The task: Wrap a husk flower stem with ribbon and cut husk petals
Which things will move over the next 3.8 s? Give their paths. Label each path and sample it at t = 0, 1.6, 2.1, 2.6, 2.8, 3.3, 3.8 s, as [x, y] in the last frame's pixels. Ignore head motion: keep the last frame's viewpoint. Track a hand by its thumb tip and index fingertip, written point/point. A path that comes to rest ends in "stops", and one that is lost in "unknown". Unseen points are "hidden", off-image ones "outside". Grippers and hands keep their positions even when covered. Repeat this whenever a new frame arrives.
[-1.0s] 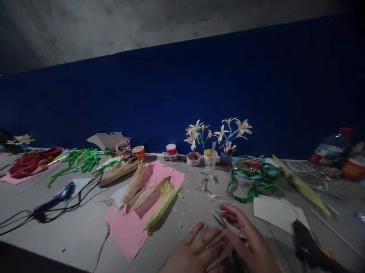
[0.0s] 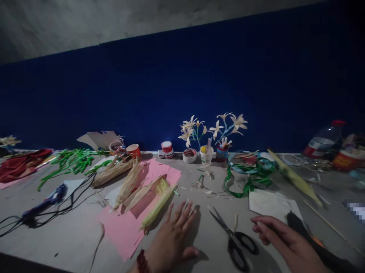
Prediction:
wide dried corn husk: [142, 194] [142, 191] [198, 226] [203, 243] [205, 244] [206, 241] [142, 195]
left hand: [202, 260]/[202, 216] [142, 207]/[140, 216] [190, 238]/[181, 214] [212, 246]/[209, 238] [214, 248]/[217, 247] [212, 254]/[218, 257] [148, 195]/[144, 191]

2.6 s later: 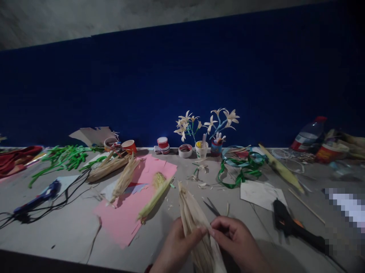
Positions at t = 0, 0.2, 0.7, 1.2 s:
wide dried corn husk: [197, 227] [199, 228] [199, 226] [138, 187]
left hand: [205, 229]/[203, 224] [206, 231]/[209, 230] [204, 237]/[210, 239] [144, 188]/[140, 184]
right hand: [208, 231]/[212, 239] [210, 233]/[214, 241] [214, 232]/[214, 240] [255, 201]/[253, 207]

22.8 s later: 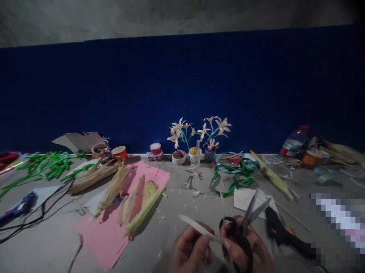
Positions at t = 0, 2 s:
black-handled scissors: [242, 229] [231, 228]
narrow pale husk strip: [198, 227] [184, 234]
left hand: [206, 231]/[211, 240] [185, 237]/[178, 251]
right hand: [221, 236]/[223, 233] [218, 238]/[216, 227]

